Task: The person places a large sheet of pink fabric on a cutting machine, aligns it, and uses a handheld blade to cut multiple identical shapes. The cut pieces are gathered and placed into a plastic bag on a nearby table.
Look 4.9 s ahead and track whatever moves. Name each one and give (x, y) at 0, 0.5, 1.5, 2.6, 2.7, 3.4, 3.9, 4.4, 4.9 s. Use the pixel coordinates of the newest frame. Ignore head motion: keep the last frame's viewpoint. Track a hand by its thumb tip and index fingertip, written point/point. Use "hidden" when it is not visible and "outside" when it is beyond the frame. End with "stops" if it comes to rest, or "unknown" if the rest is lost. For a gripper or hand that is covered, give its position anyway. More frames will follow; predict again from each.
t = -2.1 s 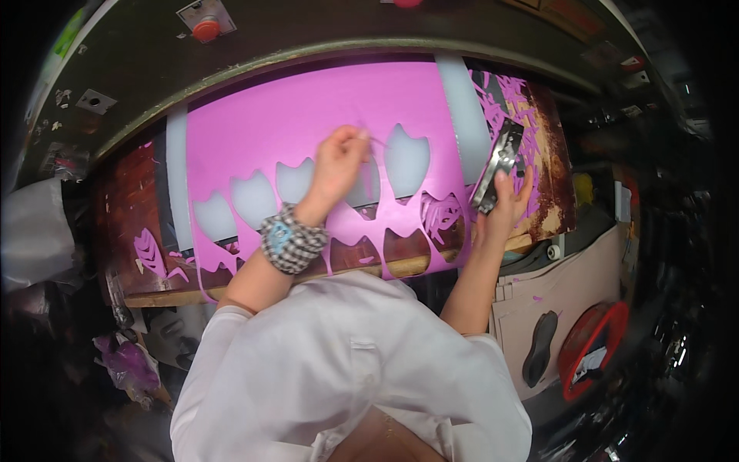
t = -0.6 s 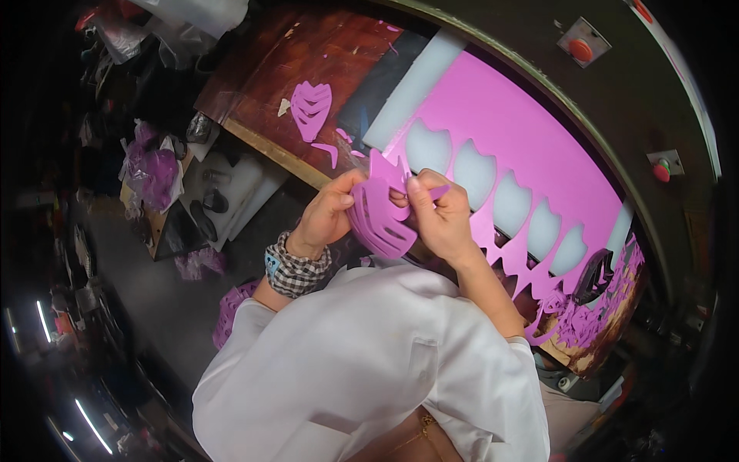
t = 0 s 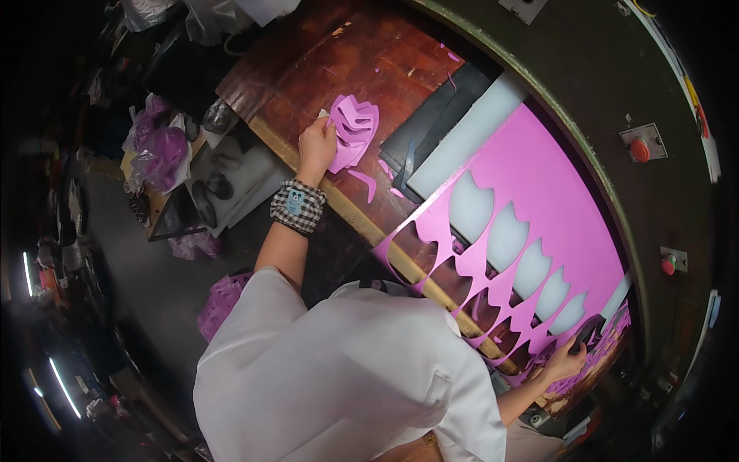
metal cutting die: (587, 334) (585, 334) (507, 163) hidden hidden (524, 136) (537, 163) (561, 186) (539, 199)
large pink fabric sheet: (540, 214) (540, 214) (532, 232) (539, 202) (538, 184) (550, 187) (530, 226) stops
slotted pink cut pieces: (352, 131) (390, 103) stops
slotted pink cut piece: hidden hidden hidden hidden hidden hidden hidden (517, 145) (484, 144)
sliding wooden tray with white cutting board: (468, 202) (468, 202) (468, 202) (468, 202) (468, 202) (475, 138) (473, 179) stops
left hand: (334, 123)/(330, 118) (332, 112)/(321, 96) (464, 172)/(452, 176) (478, 150)/(467, 151) (486, 144)/(473, 146) (458, 157)/(456, 149) (521, 150)/(515, 146) (488, 139)/(481, 142) (457, 129)/(455, 140)
right hand: (575, 334)/(581, 343) (575, 335)/(589, 344) (480, 181)/(529, 170) (615, 229)/(634, 244) (599, 207)/(619, 218) (519, 156)/(546, 141) (541, 176)/(561, 173) (552, 195)/(586, 196) (602, 237)/(626, 250)

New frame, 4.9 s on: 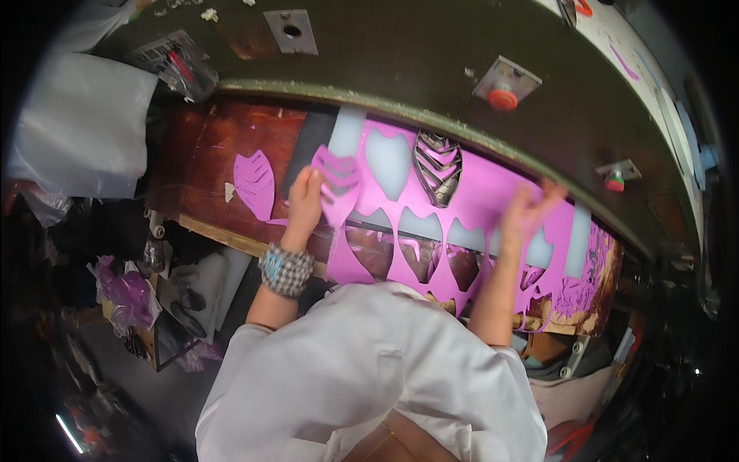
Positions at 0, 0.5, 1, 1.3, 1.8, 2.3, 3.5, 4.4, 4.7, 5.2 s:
slotted pink cut piece: (336, 181) (325, 217) (320, 236) (283, 265) (222, 257) (222, 257) hidden hidden hidden hidden
sliding wooden tray with white cutting board: (381, 202) (381, 202) (381, 202) (367, 213) (157, 260) stops
black pen: hidden hidden hidden hidden hidden (116, 108) (129, 334) hidden hidden hidden
open plastic bag of pink pieces: (131, 296) (131, 296) (131, 296) (131, 296) (131, 296) (131, 296) (131, 296) (132, 304) (134, 304) (123, 322)
white handwritten notepad: hidden hidden hidden hidden hidden hidden (109, 293) (109, 293) (109, 293) (143, 289)
left hand: (318, 174)/(324, 184) (317, 211)/(313, 216) (315, 223)/(311, 224) (288, 244)/(291, 240) (163, 138)/(154, 129) (97, 113)/(98, 108) (140, 365)/(140, 359) (127, 317)/(123, 309) (118, 322)/(114, 318) (147, 304)/(149, 304)
right hand: (524, 186)/(560, 182) (571, 220)/(601, 246) (429, 260)/(430, 254) (381, 272)/(386, 257) (372, 306)/(375, 296) (375, 313)/(375, 305) (123, 331)/(126, 329) (142, 312)/(122, 295) (126, 297)/(123, 294) (123, 355)/(122, 349)

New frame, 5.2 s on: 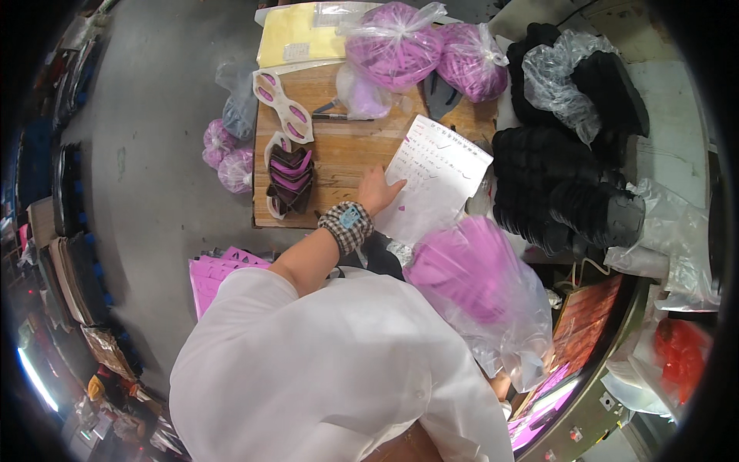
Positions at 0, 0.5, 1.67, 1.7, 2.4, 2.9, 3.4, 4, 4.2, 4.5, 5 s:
black pen: hidden hidden (545, 292) (547, 290) (455, 138) (464, 163) (430, 124) (326, 31) stops
open plastic bag of pink pieces: (476, 283) (480, 258) (438, 199) (438, 199) (419, 185) (431, 194) (441, 196) stops
white handwritten notepad: (432, 179) (447, 135) (409, 62) (409, 62) (409, 62) (409, 62) (409, 62) (409, 62) (409, 62) (426, 82) (425, 83)
yellow papers in plastic sleeve: (306, 35) (306, 35) (318, 37) (317, 36) (291, 36) stops
tied bag of pink pieces: (394, 46) (394, 46) (394, 46) (394, 46) (394, 46) (415, 38) (397, 30) stops
left hand: (399, 183)/(387, 172) (413, 121)/(416, 107) (280, 50)/(266, 54) (279, 48)/(266, 52) (266, 40)/(249, 36) (399, 27)/(395, 29) (394, 108)/(410, 96) (302, 39)/(322, 29) (303, 38)/(312, 18) (390, 69)/(392, 47) (394, 72)/(405, 59)
right hand: (482, 381)/(489, 372) (512, 329)/(518, 320) (523, 277)/(555, 264) (528, 275)/(559, 264) (434, 131)/(443, 109) (437, 146)/(448, 130) (410, 97)/(408, 79) (535, 289)/(544, 280) (528, 324)/(540, 316) (493, 307)/(508, 296) (456, 357)/(466, 352)

